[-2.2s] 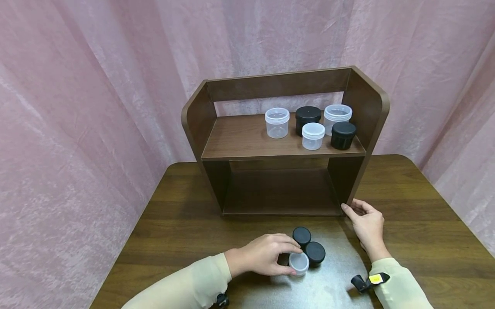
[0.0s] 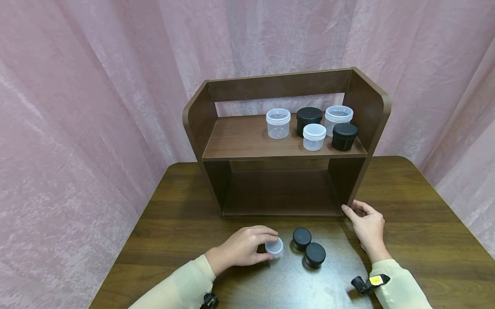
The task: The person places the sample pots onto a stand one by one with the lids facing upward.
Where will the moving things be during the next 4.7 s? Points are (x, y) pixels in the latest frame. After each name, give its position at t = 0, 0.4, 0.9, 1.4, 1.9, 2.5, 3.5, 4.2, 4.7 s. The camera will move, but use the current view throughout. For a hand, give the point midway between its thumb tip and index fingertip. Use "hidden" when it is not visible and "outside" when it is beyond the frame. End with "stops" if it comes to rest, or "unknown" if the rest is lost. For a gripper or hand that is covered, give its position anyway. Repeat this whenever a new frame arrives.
small clear plastic pot with lid: (274, 248) (275, 247) (276, 246) (278, 240) (277, 230) (276, 213) (275, 154) (279, 141) (281, 139)
left hand: (273, 248) (274, 249) (276, 243) (276, 237) (275, 227) (273, 211) (273, 151) (278, 138) (279, 136)

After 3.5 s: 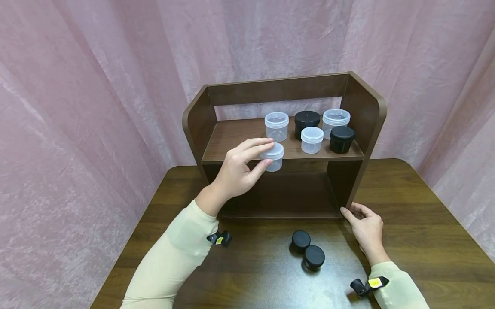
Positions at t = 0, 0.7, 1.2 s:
small clear plastic pot with lid: (273, 156) (277, 144) (279, 142)
left hand: (271, 154) (276, 141) (277, 138)

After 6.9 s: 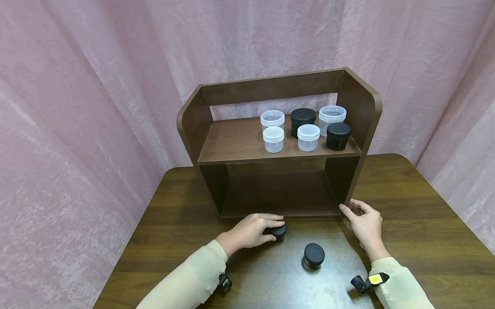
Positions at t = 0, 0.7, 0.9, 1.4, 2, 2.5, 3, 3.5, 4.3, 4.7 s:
small black plastic pot with lid: (278, 230) (275, 230) (275, 228) (276, 226) (267, 213) (250, 189) (245, 166) (244, 148) (245, 128) (245, 130)
left hand: (278, 231) (275, 227) (276, 227) (277, 223) (265, 209) (249, 184) (243, 161) (242, 142) (245, 122) (245, 124)

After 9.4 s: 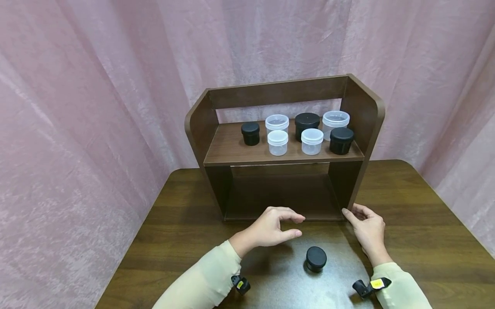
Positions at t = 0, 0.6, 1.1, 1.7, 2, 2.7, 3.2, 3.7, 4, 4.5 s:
small black plastic pot with lid: (316, 258) (316, 258) (315, 259) (304, 251) (296, 246) (290, 241) (290, 240) (289, 233) (285, 225) (275, 211)
left hand: (301, 227) (315, 249) (318, 259) (307, 250) (298, 244) (292, 238) (292, 235) (289, 227) (285, 220) (275, 208)

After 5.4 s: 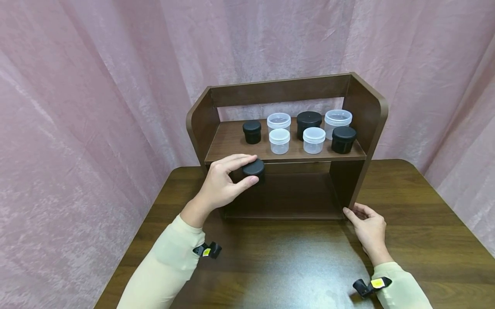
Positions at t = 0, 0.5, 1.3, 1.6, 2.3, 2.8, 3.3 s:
small black plastic pot with lid: (254, 172) (248, 150) (248, 144) stops
left hand: (255, 169) (250, 145) (250, 139) (250, 138) (251, 138) (251, 137) (244, 138)

